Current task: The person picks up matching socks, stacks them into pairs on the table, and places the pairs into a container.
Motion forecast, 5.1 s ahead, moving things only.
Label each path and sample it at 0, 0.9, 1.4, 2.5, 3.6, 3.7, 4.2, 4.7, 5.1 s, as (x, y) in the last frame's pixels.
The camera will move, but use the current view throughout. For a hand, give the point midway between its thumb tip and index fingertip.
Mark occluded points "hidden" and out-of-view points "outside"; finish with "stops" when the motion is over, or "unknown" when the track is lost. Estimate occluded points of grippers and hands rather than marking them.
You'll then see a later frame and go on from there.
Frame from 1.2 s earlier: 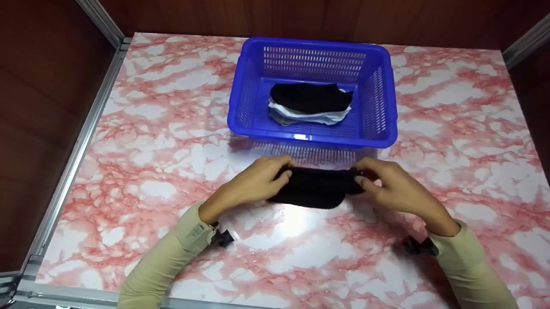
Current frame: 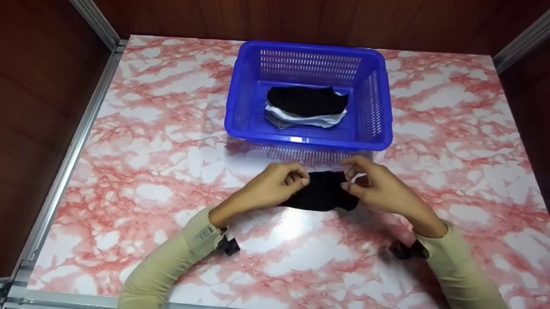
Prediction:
pair of black socks: (319, 191) (312, 191) (305, 190) (301, 192) (302, 186) (303, 184) (306, 174) (310, 148) (313, 129)
left hand: (313, 178) (313, 180) (306, 172) (279, 181) (283, 176) (283, 172) (284, 157) (286, 129) (288, 113)
right hand: (345, 173) (318, 170) (322, 187) (336, 191) (340, 179) (339, 177) (346, 166) (355, 140) (353, 118)

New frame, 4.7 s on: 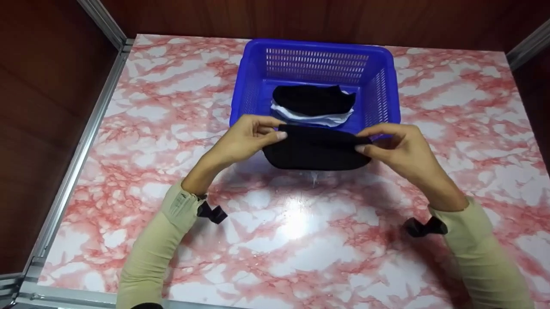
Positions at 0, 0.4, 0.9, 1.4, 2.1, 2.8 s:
pair of black socks: (316, 148) (318, 129) (318, 104) (312, 94) (313, 92) (314, 98)
left hand: (291, 129) (293, 112) (296, 93) (299, 79) (289, 77) (287, 87)
right hand: (362, 140) (360, 118) (356, 88) (341, 77) (346, 87) (345, 96)

